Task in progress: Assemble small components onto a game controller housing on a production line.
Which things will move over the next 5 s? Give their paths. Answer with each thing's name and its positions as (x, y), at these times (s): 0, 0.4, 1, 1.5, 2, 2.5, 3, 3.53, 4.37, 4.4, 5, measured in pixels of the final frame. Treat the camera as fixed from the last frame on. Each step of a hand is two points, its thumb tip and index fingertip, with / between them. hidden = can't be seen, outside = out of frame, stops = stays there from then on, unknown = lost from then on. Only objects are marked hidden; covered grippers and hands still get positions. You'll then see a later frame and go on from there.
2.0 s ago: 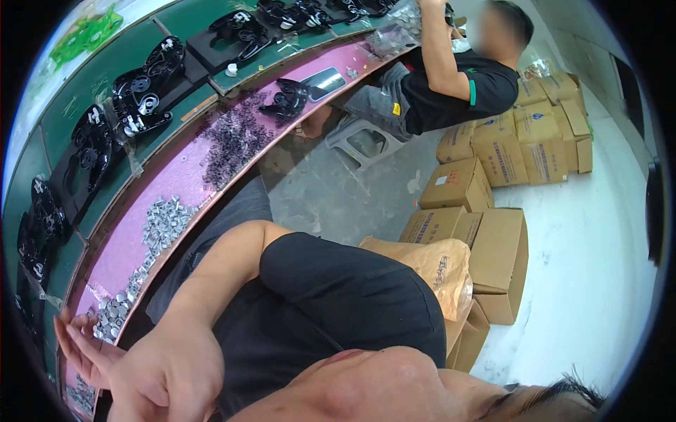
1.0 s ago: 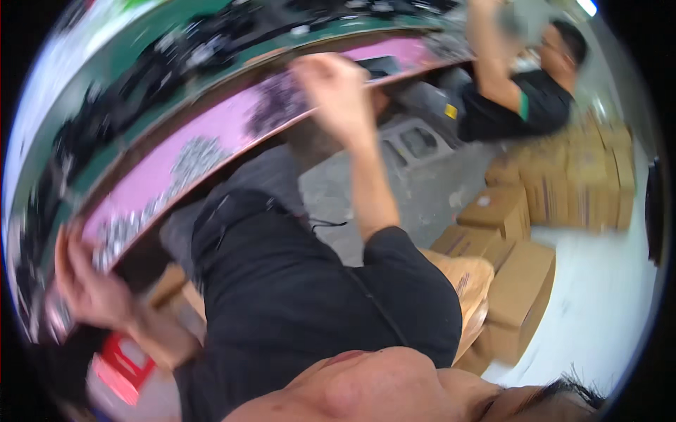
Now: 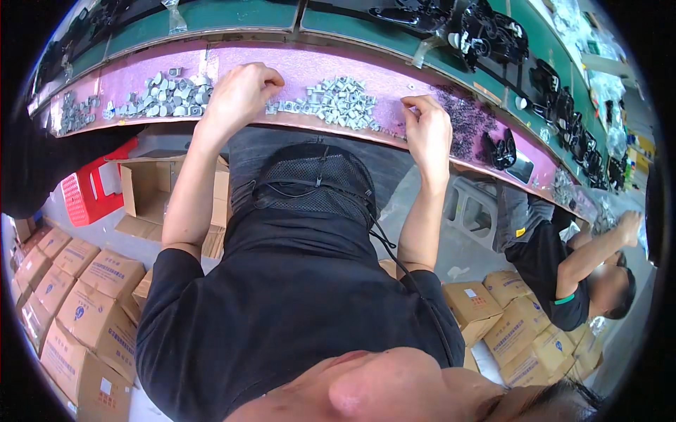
small grey plastic bracket: hidden hidden (298, 86) (316, 87) (314, 78) (346, 96) (334, 90) (174, 69) (265, 96) (266, 96) (284, 81)
grey trigger button: hidden hidden hidden hidden hidden hidden hidden hidden (270, 68) (270, 67) (289, 71)
tiny dark metal spring: hidden hidden hidden (408, 88) (358, 74) (355, 77) (339, 76) hidden hidden hidden hidden
left hand: (276, 87)/(275, 81) (300, 105)/(298, 95) (297, 90)/(298, 81) (309, 91)/(312, 83) (306, 84)/(309, 75) (338, 103)/(338, 93) (330, 100)/(338, 75) (175, 79)/(173, 58) (259, 102)/(267, 82) (260, 102)/(268, 82) (273, 90)/(274, 78)
right hand: (408, 108)/(408, 102) (436, 104)/(436, 99) (434, 92)/(434, 85) (410, 89)/(413, 82) (369, 77)/(368, 70) (360, 79)/(353, 70) (357, 75)/(342, 71) (229, 96)/(227, 85) (272, 78)/(268, 55) (272, 79)/(269, 55) (302, 68)/(291, 59)

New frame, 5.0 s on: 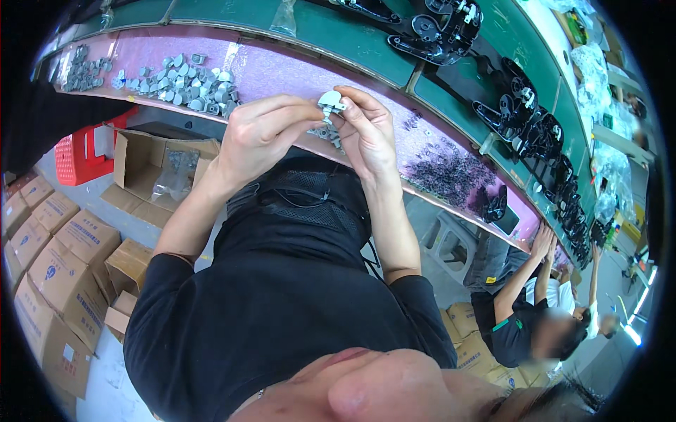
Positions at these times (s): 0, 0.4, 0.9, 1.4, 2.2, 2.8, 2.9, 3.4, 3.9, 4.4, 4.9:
black game controller housing: (492, 204) (492, 204) (492, 204) (492, 204) (506, 218) (446, 140) (414, 109) (368, 89) (358, 96) (353, 101) (350, 94)
small grey plastic bracket: (326, 116) (336, 122) (350, 130) (355, 135) (339, 124) (347, 117) (331, 104) (336, 78) (338, 77) (337, 82) (331, 69)
grey trigger button: (331, 101) (339, 107) (348, 120) (362, 137) (348, 124) (351, 109) (336, 97) (342, 73) (342, 74) (341, 79) (335, 66)
left hand: (312, 122)/(317, 111) (321, 125)/(327, 116) (336, 131)/(351, 111) (349, 149)/(369, 129) (335, 137)/(347, 114) (339, 130)/(348, 98) (324, 117)/(331, 84) (333, 86)/(339, 60) (324, 78)/(338, 49) (316, 89)/(320, 79) (295, 54)/(310, 41)
right hand: (345, 103)/(335, 88) (354, 109)/(347, 93) (360, 122)/(355, 105) (446, 158)/(445, 154) (504, 228)/(498, 231) (479, 136)/(481, 125) (449, 104)/(452, 96) (385, 80)/(400, 71) (380, 83)/(388, 75) (372, 81)/(376, 75) (373, 71)/(372, 68)

